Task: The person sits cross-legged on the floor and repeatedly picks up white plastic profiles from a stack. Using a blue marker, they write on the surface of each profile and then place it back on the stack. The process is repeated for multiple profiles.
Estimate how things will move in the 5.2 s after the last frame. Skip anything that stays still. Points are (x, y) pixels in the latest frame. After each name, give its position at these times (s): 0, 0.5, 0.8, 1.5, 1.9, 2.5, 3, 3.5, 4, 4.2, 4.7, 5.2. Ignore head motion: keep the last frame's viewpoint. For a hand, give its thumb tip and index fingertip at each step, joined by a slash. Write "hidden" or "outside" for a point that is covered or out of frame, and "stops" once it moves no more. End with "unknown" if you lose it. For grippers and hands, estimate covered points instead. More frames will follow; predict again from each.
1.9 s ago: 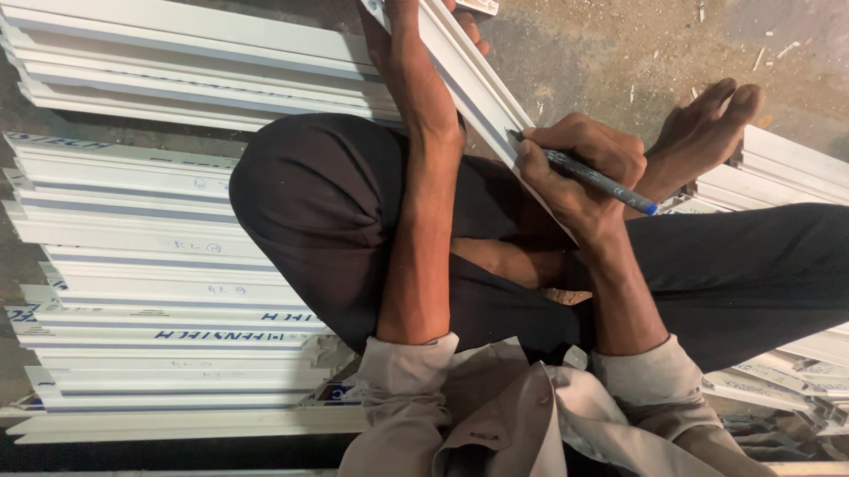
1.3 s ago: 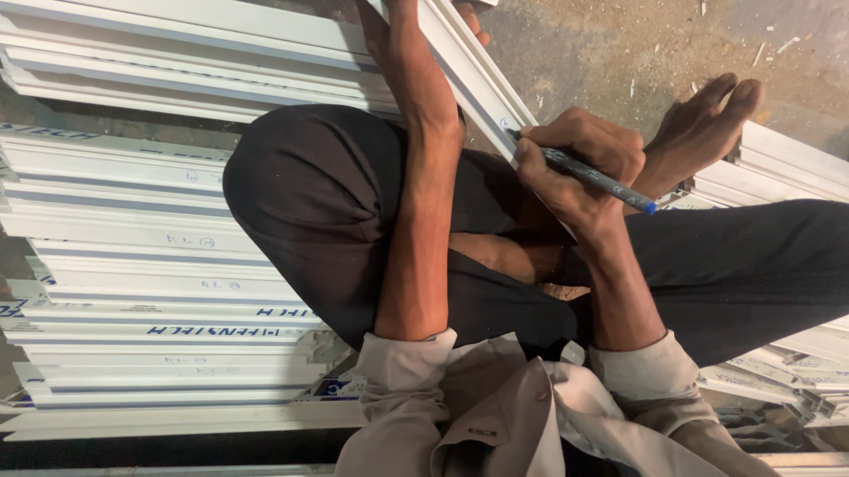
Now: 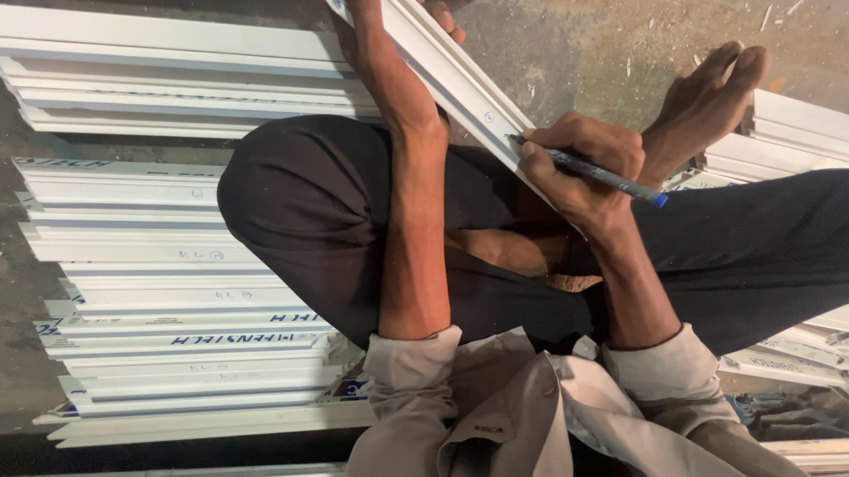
blue marker pen: (592, 171) (604, 179) (596, 182) (604, 178) (599, 173) (636, 180) (585, 175) (577, 163) (576, 167) (577, 166) (577, 172) (589, 180)
white plastic profile: (444, 73) (442, 71) (440, 72) (442, 76) (443, 75) (480, 77) stops
left hand: outside outside outside outside/(415, 1) outside outside outside outside outside outside (407, 4)/outside outside
right hand: (529, 141)/(534, 140) (543, 149)/(552, 152) (537, 154)/(549, 162) (539, 148)/(549, 154) (548, 143)/(552, 147) (603, 138)/(582, 116) (548, 151)/(553, 132) (545, 136)/(550, 134) (542, 138)/(548, 139) (542, 137)/(549, 138) (537, 141)/(546, 142) (558, 151)/(567, 155)

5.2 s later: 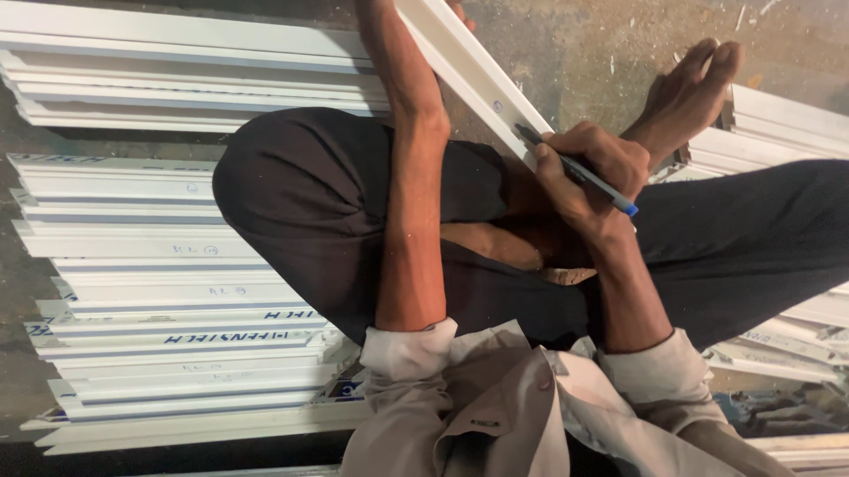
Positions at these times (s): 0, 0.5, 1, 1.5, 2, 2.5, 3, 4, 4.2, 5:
blue marker pen: (577, 171) (574, 170) (583, 168) (579, 172) (582, 171) (580, 170) (616, 155) hidden hidden outside
white plastic profile: (467, 69) (462, 66) (465, 67) (465, 70) (465, 70) (467, 73) (510, 46) hidden hidden hidden
left hand: outside outside outside outside/(435, 4) outside/(433, 11) outside/(433, 18) outside outside outside (355, 35)/(300, 28)
right hand: (546, 143)/(555, 147) (540, 141)/(549, 146) (548, 144)/(557, 147) (549, 147)/(557, 151) (551, 145)/(558, 149) (550, 145)/(558, 149) (576, 145)/(594, 118) unknown

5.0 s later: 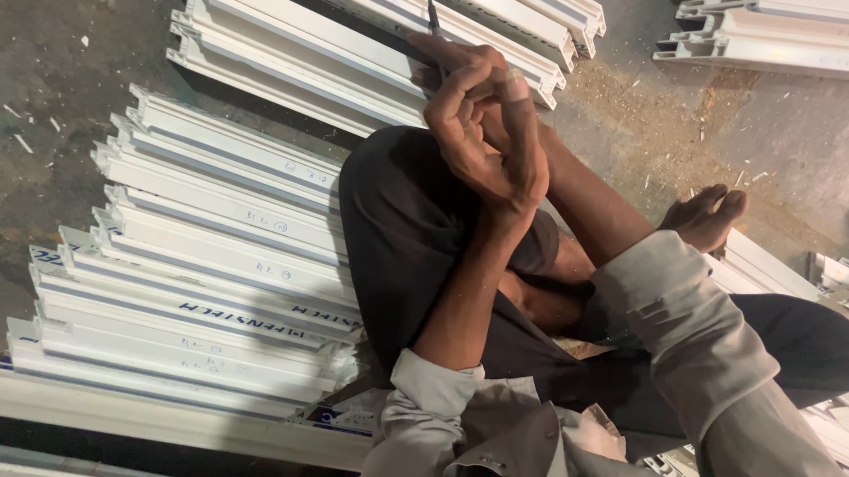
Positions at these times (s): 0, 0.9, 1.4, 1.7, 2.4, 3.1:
blue marker pen: (434, 20) (598, 157) (657, 286) (628, 267) stops
white plastic profile: (338, 40) (505, 47) (566, 173) (563, 164) stops
left hand: (517, 91)/(478, 72) (491, 80)/(427, 66) (515, 62)/(560, 100) (511, 60)/(557, 101) (513, 84)/(560, 113) (511, 78)/(555, 108)
right hand: (461, 91)/(428, 58) (562, 121)/(574, 87) (646, 260)/(634, 230) (595, 228)/(601, 218) stops

